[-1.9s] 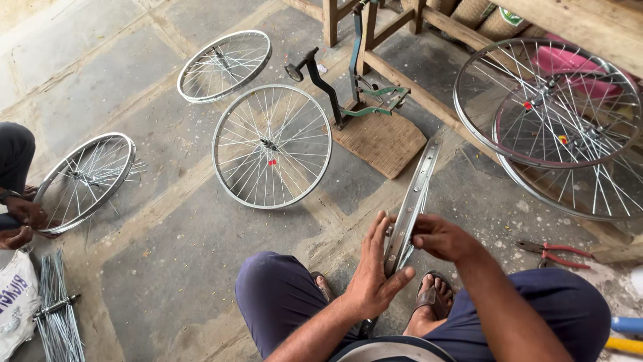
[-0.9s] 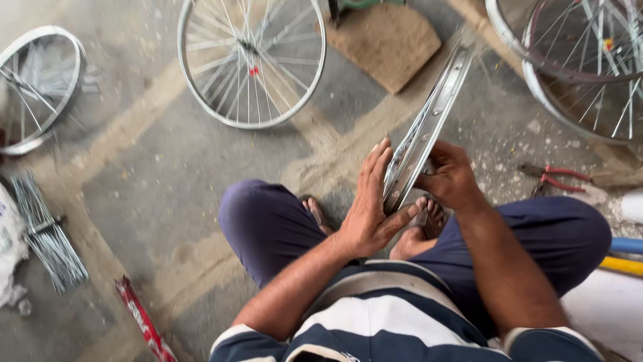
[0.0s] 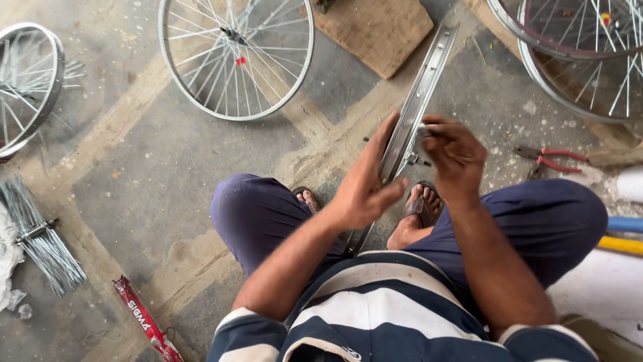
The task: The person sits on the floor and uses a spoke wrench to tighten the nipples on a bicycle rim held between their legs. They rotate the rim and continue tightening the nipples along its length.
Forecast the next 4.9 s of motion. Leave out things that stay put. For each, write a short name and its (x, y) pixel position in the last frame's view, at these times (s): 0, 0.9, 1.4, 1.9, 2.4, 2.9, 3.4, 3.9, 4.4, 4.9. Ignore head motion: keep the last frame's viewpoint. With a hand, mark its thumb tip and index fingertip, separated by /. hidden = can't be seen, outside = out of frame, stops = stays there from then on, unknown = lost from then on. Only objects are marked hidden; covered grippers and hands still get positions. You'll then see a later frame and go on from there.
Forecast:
silver spoked bicycle wheel: (404, 139) (403, 137) (409, 130) (410, 149) (402, 149) (409, 144) (405, 143) (402, 145) (393, 148) (402, 142)
small metal spoke wrench: (423, 132) hidden hidden hidden hidden (430, 145) (428, 141) (426, 136) (424, 131) hidden
left hand: (403, 184)/(392, 116) (393, 197)/(373, 130) (397, 160)/(389, 107) (420, 126)/(433, 123) (400, 134)/(420, 138) (395, 141)/(414, 136) (396, 135)/(414, 139) (393, 143)/(411, 144) (387, 124)/(402, 124) (420, 149)/(414, 74)
right hand: (424, 147)/(430, 133) (388, 144)/(387, 132) (399, 124)/(411, 112) (417, 150)/(419, 115) (412, 143)/(413, 108) (391, 137)/(419, 136) (392, 146)/(416, 113) (403, 151)/(408, 115) (386, 136)/(394, 124) (414, 140)/(408, 131)

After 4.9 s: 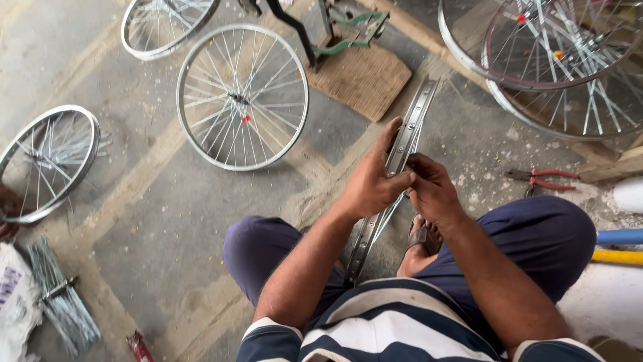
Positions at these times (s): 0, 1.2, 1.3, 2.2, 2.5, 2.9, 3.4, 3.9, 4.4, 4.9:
left hand: (411, 177)/(397, 116) (403, 235)/(363, 174) (400, 237)/(362, 175) (402, 240)/(363, 177) (402, 238)/(365, 174) (403, 237)/(363, 175) (398, 236)/(361, 176) (402, 236)/(361, 178) (399, 234)/(357, 176) (401, 235)/(364, 178)
right hand: (407, 171)/(401, 163) (381, 191)/(379, 175) (387, 200)/(375, 181) (395, 195)/(390, 174) (393, 202)/(398, 187) (391, 203)/(379, 188) (395, 199)/(402, 187) (383, 206)/(375, 187) (380, 199)/(391, 188) (385, 191)/(394, 173)

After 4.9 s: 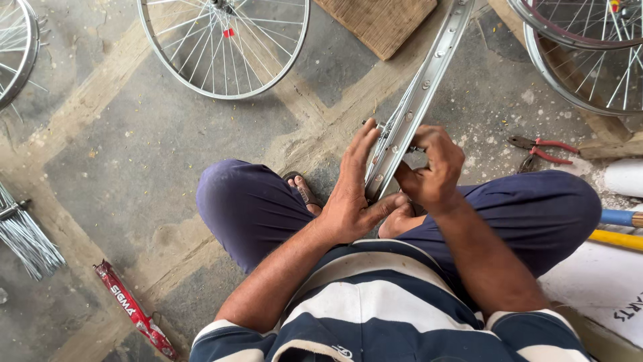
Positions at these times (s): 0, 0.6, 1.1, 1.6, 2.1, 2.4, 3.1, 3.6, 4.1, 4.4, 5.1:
silver spoked bicycle wheel: (403, 127) (398, 128) (396, 126) (393, 123) (388, 120) (393, 128) (397, 127) (396, 126) (401, 128) (409, 127) (414, 132)
small metal spoke wrench: (415, 156) (408, 154) (402, 153) (409, 118) (393, 122) (397, 124) (405, 128) (411, 131) (415, 136) (417, 136) (424, 138)
left hand: (403, 202)/(372, 131) (400, 199)/(376, 134) (398, 197)/(369, 131) (396, 161)/(373, 86) (393, 165)/(362, 100) (402, 167)/(372, 103) (403, 174)/(368, 105) (399, 173)/(362, 105) (408, 178)/(377, 110) (415, 182)/(392, 117) (415, 187)/(385, 119)
right hand: (391, 148)/(407, 127) (394, 157)/(379, 141) (381, 146)/(396, 140) (413, 137)/(417, 122) (399, 124)/(392, 111) (400, 133)/(385, 106) (382, 138)/(373, 111) (389, 142)/(395, 121) (391, 136)/(407, 115) (393, 142)/(386, 120) (404, 135)/(417, 124)

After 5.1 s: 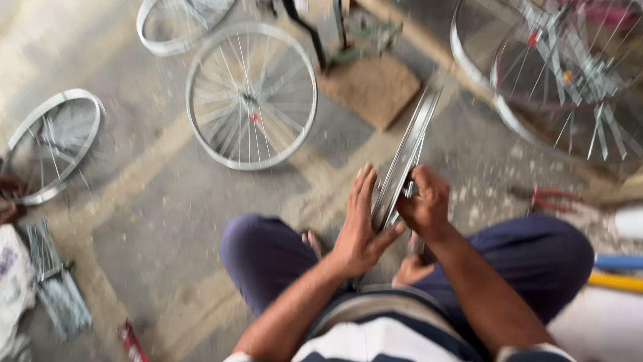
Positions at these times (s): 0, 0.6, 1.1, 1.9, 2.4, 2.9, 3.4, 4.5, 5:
silver spoked bicycle wheel: (398, 183) (404, 183) (399, 180) (388, 189) (389, 189) (390, 193) (397, 188) (398, 191) (405, 193)
left hand: (402, 227)/(371, 173) (407, 233)/(374, 175) (392, 227)/(376, 163) (394, 162)/(410, 171) (360, 158)/(408, 163) (389, 178)/(407, 177) (396, 166)/(407, 161) (377, 158)/(415, 170) (368, 173)/(418, 181)
right hand: (393, 186)/(402, 178) (418, 187)/(405, 178) (396, 180)/(406, 170) (401, 180)/(398, 155) (386, 176)/(398, 157) (400, 190)/(394, 173) (390, 178)/(396, 157) (428, 192)/(407, 156) (397, 196)/(396, 186)

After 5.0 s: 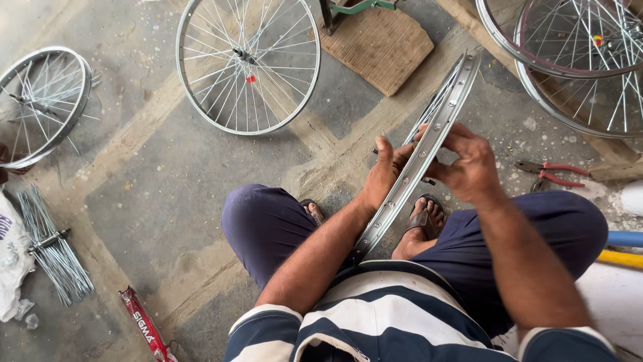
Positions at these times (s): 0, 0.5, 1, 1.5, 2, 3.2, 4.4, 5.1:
silver spoked bicycle wheel: (418, 163) (409, 158) (407, 152) (401, 162) (401, 149) (400, 147) (405, 150) (414, 153)
small metal spoke wrench: hidden hidden (425, 148) hidden hidden (411, 159) (409, 166) (418, 170)
left hand: (380, 141)/(430, 150) (417, 128)/(413, 92) (409, 189)/(395, 127) (390, 229)/(370, 169) (417, 213)/(380, 142) (414, 202)/(383, 133) (412, 203)/(390, 140) (424, 207)/(402, 145)
right hand: (411, 166)/(410, 156) (409, 155)/(432, 138) (416, 162)/(429, 143) (405, 170)/(397, 154) (398, 177)/(410, 161) (398, 165)/(404, 143) (409, 173)/(408, 157) (397, 167)/(396, 152)

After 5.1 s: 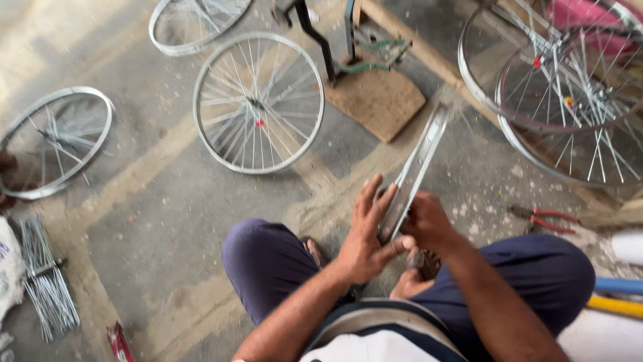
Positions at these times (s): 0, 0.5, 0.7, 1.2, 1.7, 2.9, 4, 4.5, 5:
silver spoked bicycle wheel: (406, 197) (413, 196) (411, 195) (406, 199) (413, 195) (390, 190) (395, 197) stops
left hand: (416, 248)/(395, 189) (415, 256)/(397, 196) (415, 253)/(396, 194) (384, 270)/(380, 226) (408, 251)/(387, 196) (395, 236)/(365, 185) (402, 244)/(368, 190) (400, 250)/(364, 194) (399, 251)/(367, 194)
right hand: (391, 210)/(390, 196) (413, 226)/(403, 206) (393, 216)/(411, 206) (422, 199)/(423, 186) (414, 207)/(403, 196) (392, 200)/(391, 186) (384, 204)/(402, 202) (398, 203)/(386, 193) (400, 204)/(384, 193)

